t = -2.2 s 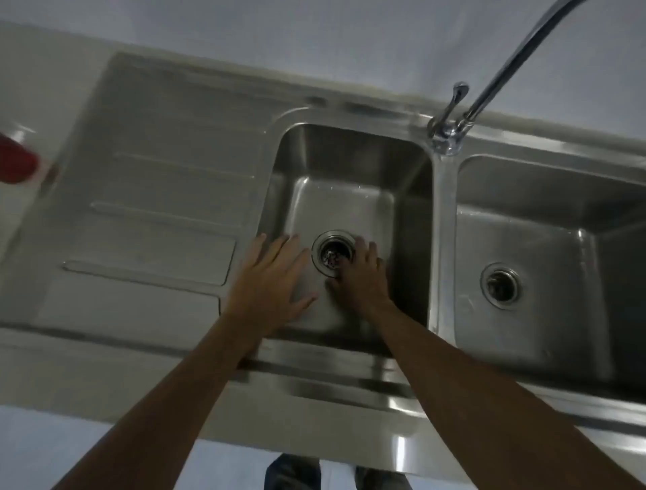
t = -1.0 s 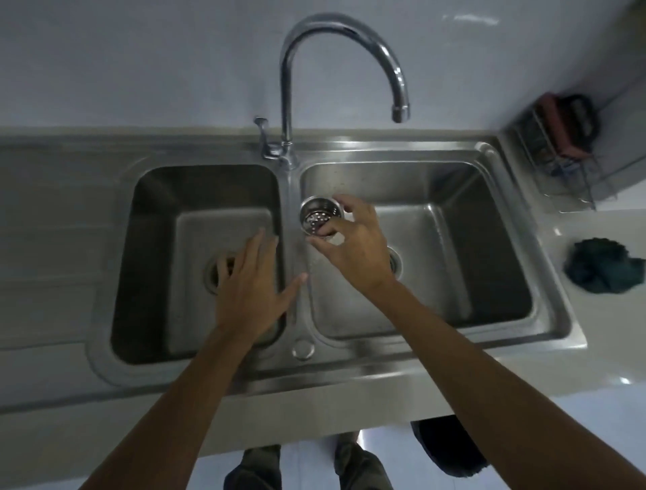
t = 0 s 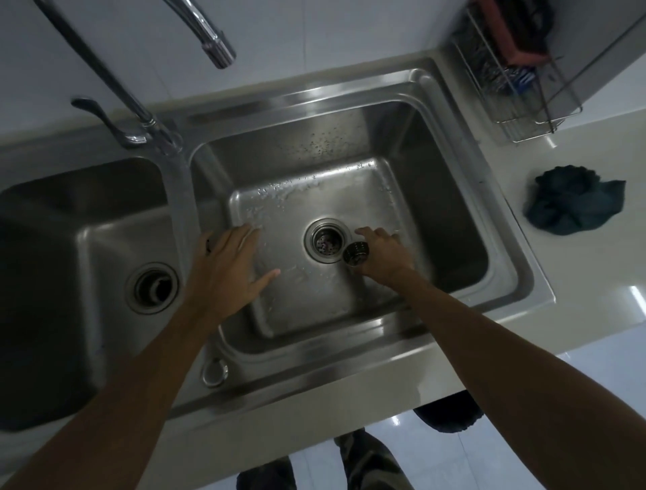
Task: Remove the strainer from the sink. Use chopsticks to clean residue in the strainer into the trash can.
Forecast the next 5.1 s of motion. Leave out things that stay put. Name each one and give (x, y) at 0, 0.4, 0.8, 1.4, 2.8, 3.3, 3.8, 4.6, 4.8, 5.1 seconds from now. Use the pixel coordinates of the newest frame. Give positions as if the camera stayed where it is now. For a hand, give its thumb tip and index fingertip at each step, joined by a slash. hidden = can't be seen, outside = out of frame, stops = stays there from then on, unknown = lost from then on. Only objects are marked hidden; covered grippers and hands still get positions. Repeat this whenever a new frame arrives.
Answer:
perforated steel sink strainer: (327, 240) (327, 240) (327, 240) (324, 239) (304, 273) (304, 273) (304, 273) (301, 274) (307, 271) (312, 231)
red chopstick: (544, 103) (544, 103) (544, 103) (544, 103) (544, 103) (544, 103) (539, 106) (332, 247) (332, 250) (347, 221)
left hand: (275, 268)/(252, 230) (276, 269)/(252, 232) (276, 270)/(253, 231) (276, 269)/(253, 233) (303, 246)/(273, 211) (519, 179)/(480, 132) (522, 184)/(483, 137) (303, 299)/(286, 250) (313, 289)/(301, 247) (319, 251)/(304, 206)
right hand: (351, 271)/(358, 233) (354, 279)/(362, 238) (321, 258)/(335, 248) (322, 253)/(331, 245) (343, 268)/(337, 238) (567, 148)/(581, 108) (554, 125)/(563, 98) (332, 243)/(327, 244) (330, 247)/(327, 244) (347, 220)/(341, 219)

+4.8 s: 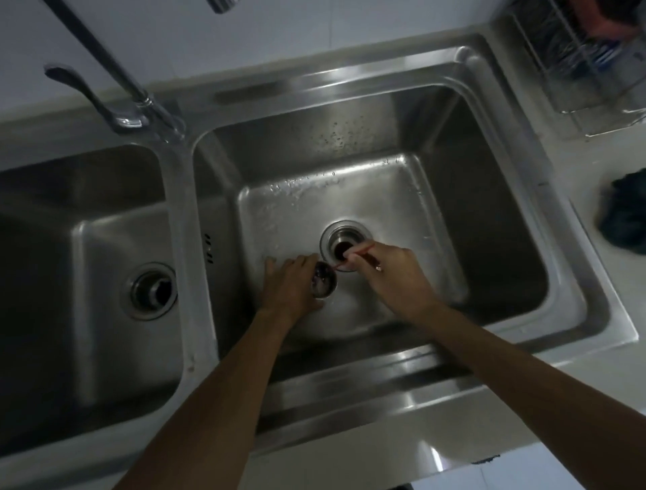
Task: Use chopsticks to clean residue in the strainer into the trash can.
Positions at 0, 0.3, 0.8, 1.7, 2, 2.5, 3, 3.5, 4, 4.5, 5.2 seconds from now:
perforated steel sink strainer: (321, 280) (329, 236) (473, 237) (517, 429) (475, 416) (471, 406) (466, 399) (466, 403) stops
red chopstick: (352, 260) (372, 227) (569, 259) (547, 463) (497, 440) (490, 427) (476, 423) (483, 428) (477, 427) stops
left hand: (327, 301)/(315, 252) (336, 259)/(321, 207) (484, 270)/(472, 202) (520, 455)/(520, 408) (476, 437)/(477, 407) (468, 423)/(476, 396) (460, 416)/(473, 392) (461, 419)/(474, 395) (460, 423)/(473, 402) (457, 421)/(469, 396) (458, 420)/(467, 394)
right hand: (350, 256)/(347, 253) (373, 226)/(365, 224) (585, 261)/(566, 254) (551, 465)/(541, 456) (500, 442)/(492, 434) (495, 431)/(488, 424) (480, 425)/(473, 417) (489, 432)/(482, 423) (485, 431)/(475, 420) (477, 431)/(472, 421) (479, 429)/(474, 421)

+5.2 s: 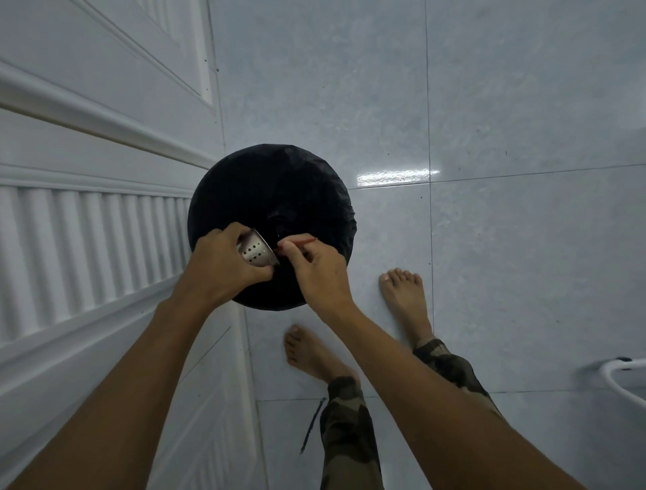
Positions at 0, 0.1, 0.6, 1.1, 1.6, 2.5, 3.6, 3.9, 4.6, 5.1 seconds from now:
red chopstick: (290, 245) (299, 238) (295, 231) (295, 232) (299, 227) (303, 238) (307, 235) (324, 232) hidden hidden
left hand: (274, 272)/(250, 233) (273, 271)/(249, 233) (270, 262)/(252, 219) (263, 265)/(246, 226) (271, 261)/(260, 220) (271, 256)/(252, 223) (272, 267)/(247, 228) (280, 270)/(241, 238) unknown
right hand: (290, 241)/(282, 242) (306, 231)/(298, 234) (294, 228)/(284, 232) (303, 224)/(295, 225) (300, 225)/(289, 227) (307, 234)/(298, 236) (313, 228)/(308, 228) (327, 226)/(323, 226) unknown

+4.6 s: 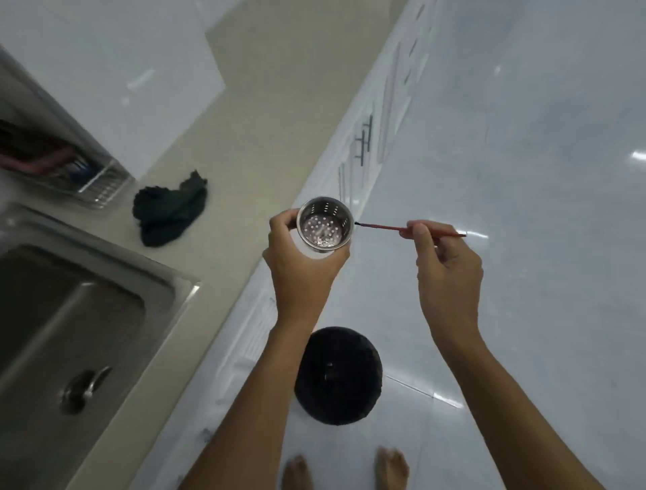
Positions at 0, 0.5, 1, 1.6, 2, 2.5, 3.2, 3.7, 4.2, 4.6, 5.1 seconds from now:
perforated steel sink strainer: hidden hidden (88, 390) (88, 390) (88, 390) (89, 384) (241, 317) (344, 361) (343, 370) (333, 369) (333, 369)
perforated steel sink strainer: (325, 224) (38, 345) (70, 436) (89, 418) (89, 411) (59, 425) (59, 425) hidden hidden hidden hidden
red chopstick: (409, 229) (117, 282) (40, 372) (54, 361) (59, 360) (61, 352) (296, 309) (374, 368) (357, 380) stops
left hand: (353, 244)/(309, 217) (44, 363)/outside (64, 457)/(22, 441) (89, 433)/(45, 418) (96, 422)/(51, 393) (111, 391)/(99, 370) (270, 338)/(223, 277) (351, 380)/(340, 349) (346, 385)/(341, 361) (338, 383)/(332, 361) (335, 381)/(332, 362)
right hand: (424, 225)/(409, 225) (126, 274)/(118, 276) (32, 367)/(46, 369) (44, 359)/(56, 360) (50, 358)/(60, 358) (52, 348)/(68, 351) (300, 306)/(292, 303) (377, 364)/(368, 365) (359, 377)/(353, 378) (360, 371)/(354, 372) (354, 374)/(349, 375)

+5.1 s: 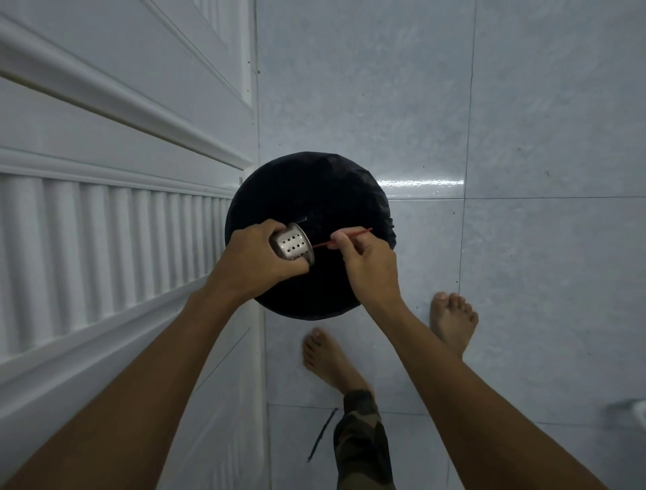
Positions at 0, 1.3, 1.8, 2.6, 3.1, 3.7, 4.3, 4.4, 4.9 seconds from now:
perforated steel sink strainer: (293, 243) (285, 254) (300, 247) (296, 246) (297, 252) (294, 251) (293, 252) (292, 251) (292, 259)
red chopstick: (337, 239) (333, 237) (334, 235) (347, 225) (336, 243) (330, 243) (342, 236) (340, 241) (343, 245)
left hand: (307, 260)/(290, 230) (295, 262)/(278, 242) (307, 258)/(291, 238) (307, 258)/(290, 232) (306, 272)/(289, 229) (305, 269)/(287, 231) (304, 273)/(285, 232) (303, 271)/(284, 230) (304, 278)/(282, 241)
right hand: (337, 233)/(330, 238) (338, 231)/(328, 237) (334, 229)/(324, 235) (351, 222)/(339, 225) (335, 237)/(325, 242) (330, 238)/(319, 242) (349, 229)/(339, 232) (339, 235)/(328, 240) (347, 241)/(340, 241)

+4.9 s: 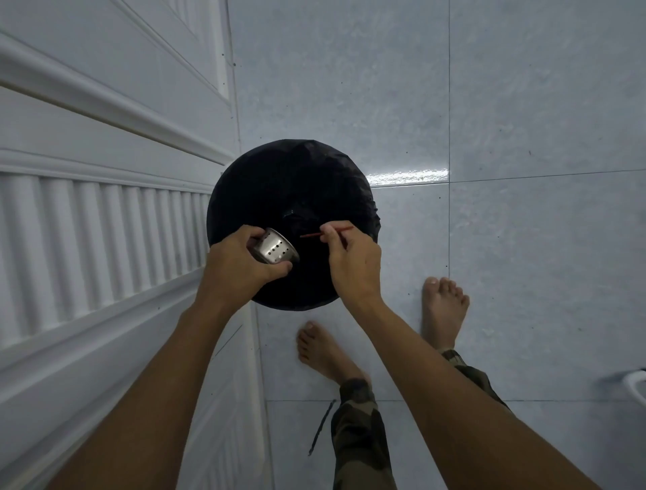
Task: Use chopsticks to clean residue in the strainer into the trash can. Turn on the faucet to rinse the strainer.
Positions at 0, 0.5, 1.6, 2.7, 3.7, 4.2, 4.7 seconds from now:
perforated steel sink strainer: (275, 249) (271, 250) hidden outside outside stops
red chopstick: (326, 232) (343, 232) hidden hidden hidden hidden hidden
right hand: (330, 227)/(323, 228) (345, 231)/(337, 218) unknown

